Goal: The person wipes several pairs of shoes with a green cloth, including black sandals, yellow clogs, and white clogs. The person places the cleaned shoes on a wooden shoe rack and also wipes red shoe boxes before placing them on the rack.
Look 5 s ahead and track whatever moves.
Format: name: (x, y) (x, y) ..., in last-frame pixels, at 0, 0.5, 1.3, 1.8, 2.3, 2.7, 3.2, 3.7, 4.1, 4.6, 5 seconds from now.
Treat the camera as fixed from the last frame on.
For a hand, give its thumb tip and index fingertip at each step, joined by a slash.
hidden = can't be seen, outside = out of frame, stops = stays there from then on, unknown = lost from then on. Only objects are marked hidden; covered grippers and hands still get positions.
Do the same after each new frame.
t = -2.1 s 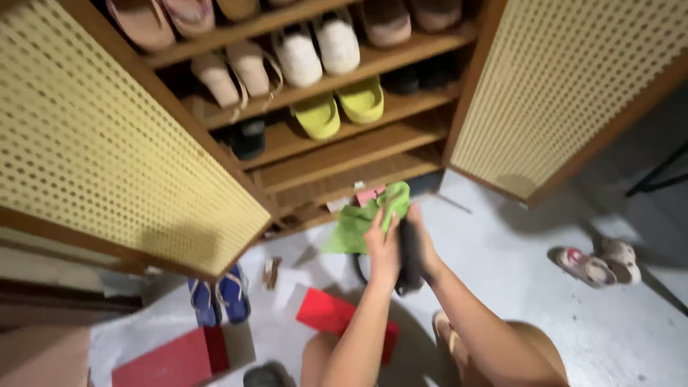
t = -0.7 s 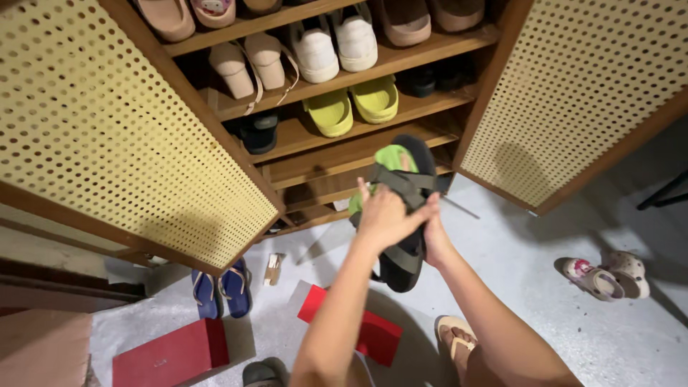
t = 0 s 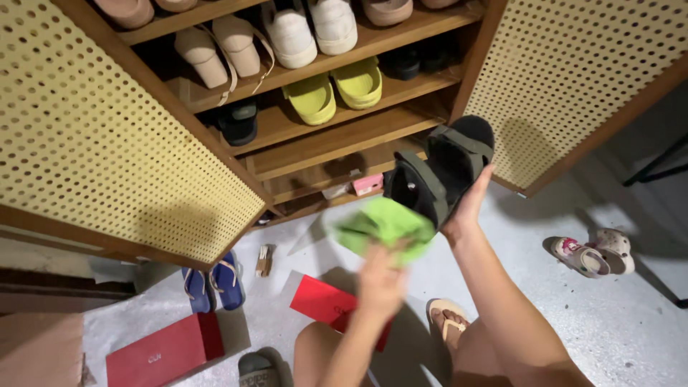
green cloth: (385, 226) (400, 240) (369, 211) (313, 282) (300, 241) (293, 209) (283, 166) (285, 195) (304, 310) (343, 337) (355, 350)
black strapped sandal: (441, 174) (452, 165) (429, 174) (386, 171) (282, 147) (267, 138) (273, 115) (263, 108) stops
narrow red shoe box: (338, 311) (338, 311) (338, 311) (338, 311) (338, 311) (338, 311) (338, 311) (338, 311) (338, 311) (338, 311) (321, 308)
left hand: (388, 257)/(384, 232) (394, 264)/(402, 246) (414, 233)/(410, 233) (320, 237)/(277, 218) (304, 184)/(257, 169) (283, 157)/(251, 157) (281, 113)/(247, 111) (284, 177)/(261, 171) (270, 308)/(264, 304) (321, 322)/(325, 320) (342, 330)/(351, 322)
right hand: (496, 164)/(445, 148) (508, 162)/(464, 135) (469, 169)/(426, 154) (419, 144)/(372, 143) (300, 110)/(268, 132) (291, 103)/(280, 117) (291, 111)/(287, 115) (302, 154)/(302, 138) (324, 273)/(322, 252) (375, 300)/(386, 308) (356, 318)/(363, 326)

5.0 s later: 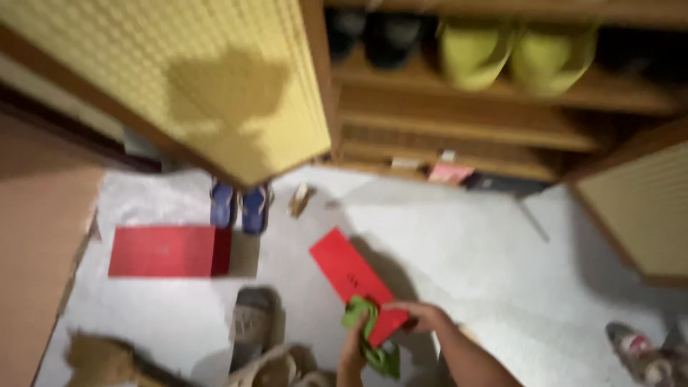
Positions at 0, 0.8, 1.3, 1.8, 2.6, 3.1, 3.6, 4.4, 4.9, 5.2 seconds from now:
green cloth: (369, 333) hidden hidden hidden hidden hidden hidden (540, 289) (558, 242) (481, 218)
narrow red shoe box: (358, 285) hidden hidden hidden hidden hidden hidden hidden outside outside
right hand: (382, 303)/(382, 309) outside unknown

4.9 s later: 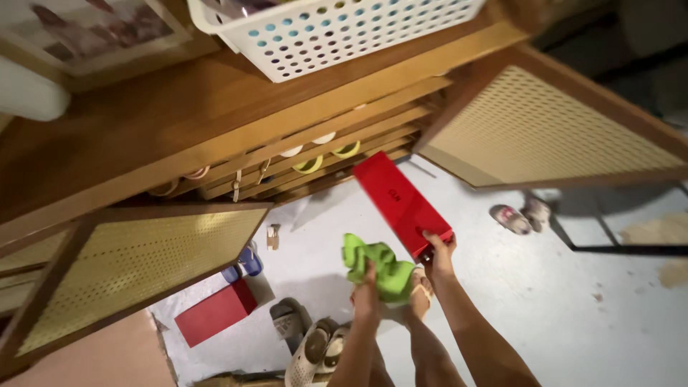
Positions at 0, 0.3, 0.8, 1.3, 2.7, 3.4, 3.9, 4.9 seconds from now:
green cloth: (378, 269) (348, 269) (336, 255) (348, 259) outside (253, 364) outside outside
narrow red shoe box: (402, 204) (408, 176) (405, 146) (408, 140) hidden hidden hidden (409, 139)
wide red shoe box: (215, 312) (215, 312) (215, 312) (215, 312) (215, 312) (243, 343) (237, 369) outside
left hand: (370, 265)/(367, 267) (347, 267)/(348, 264) (336, 254)/(332, 248) (345, 259)/(341, 257) outside (246, 363)/(244, 360) outside/(258, 385) outside
right hand: (426, 233)/(446, 229) (423, 203)/(432, 195) (415, 144)/(412, 143) (421, 131)/(411, 129) (253, 335)/(258, 328) (234, 342)/(244, 332) (245, 366)/(234, 346) outside

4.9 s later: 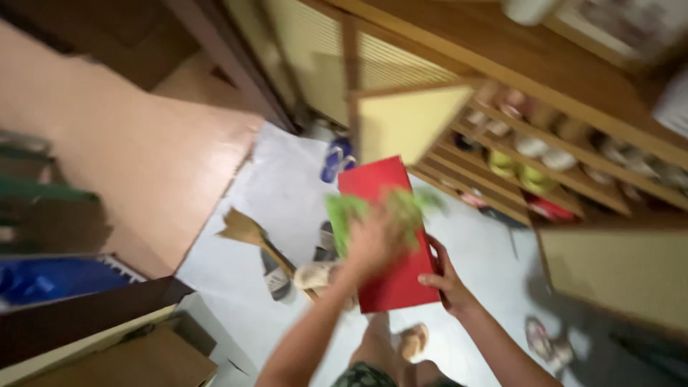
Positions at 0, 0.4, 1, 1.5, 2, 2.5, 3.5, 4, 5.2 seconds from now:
green cloth: (371, 218) (498, 321) (579, 385) (510, 354) (588, 216) (563, 297) (594, 227) (542, 242) (481, 239)
wide red shoe box: (387, 234) (488, 303) (564, 367) (591, 341) (548, 300) (522, 274) (608, 301) (625, 314) (505, 257)
left hand: (400, 231)/(414, 202) (536, 369)/(562, 350) outside (531, 328)/(521, 323) (595, 227)/(591, 207) (556, 337)/(566, 328) (575, 222)/(566, 222) (550, 295)/(543, 253) (479, 258)/(479, 253)
right hand: (422, 278)/(426, 236) (515, 379)/(527, 339) outside outside (585, 386)/(590, 335) (533, 335)/(533, 318) (667, 358)/(655, 335) (652, 364)/(643, 339) (525, 274)/(524, 287)

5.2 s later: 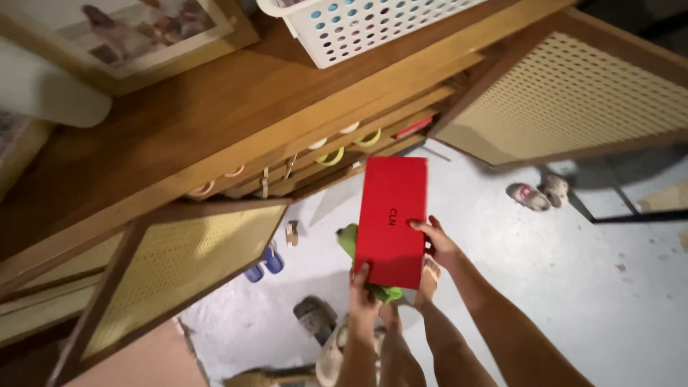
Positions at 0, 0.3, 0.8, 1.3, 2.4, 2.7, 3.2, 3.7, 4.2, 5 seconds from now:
green cloth: (353, 245) (348, 233) (358, 201) (368, 161) (388, 185) (393, 186) (362, 305) outside outside outside
wide red shoe box: (391, 220) (382, 211) (372, 175) (368, 149) (378, 149) stops
cream perforated clog: (333, 355) (333, 355) (333, 355) (333, 355) (333, 355) (333, 355) (333, 355) (333, 355) (333, 355) (359, 356)
left hand: (366, 265)/(367, 253) (364, 251)/(367, 240) (359, 195)/(358, 183) (355, 154)/(345, 146) (375, 166)/(368, 160) (384, 174)/(375, 164) (364, 307)/(357, 307) outside outside (333, 373)/(318, 374)
right hand: (414, 222)/(433, 216) (398, 215)/(396, 211) (390, 177)/(393, 165) (380, 140)/(380, 138) (399, 124)/(396, 131) (412, 146)/(406, 150) (419, 261)/(419, 256) (382, 294)/(380, 291) (368, 344)/(376, 338) (351, 363)/(357, 368)

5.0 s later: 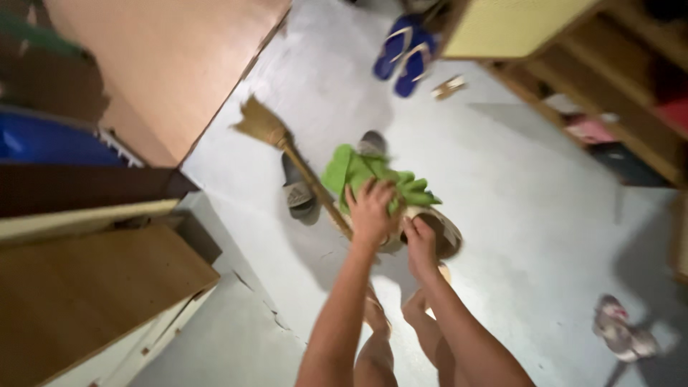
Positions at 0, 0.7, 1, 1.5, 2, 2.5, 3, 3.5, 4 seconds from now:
green cloth: (371, 180) (549, 359) outside outside outside (675, 167) outside (620, 215) (588, 155)
cream perforated clog: (425, 226) outside outside outside outside outside outside outside outside
left hand: (407, 208)/(398, 190) (581, 330)/(569, 311) outside/(687, 262) outside outside outside outside (631, 260)/(640, 214) (566, 193)/(580, 157)
right hand: (408, 220)/(405, 228) outside outside outside (659, 284)/(676, 269) outside outside outside outside

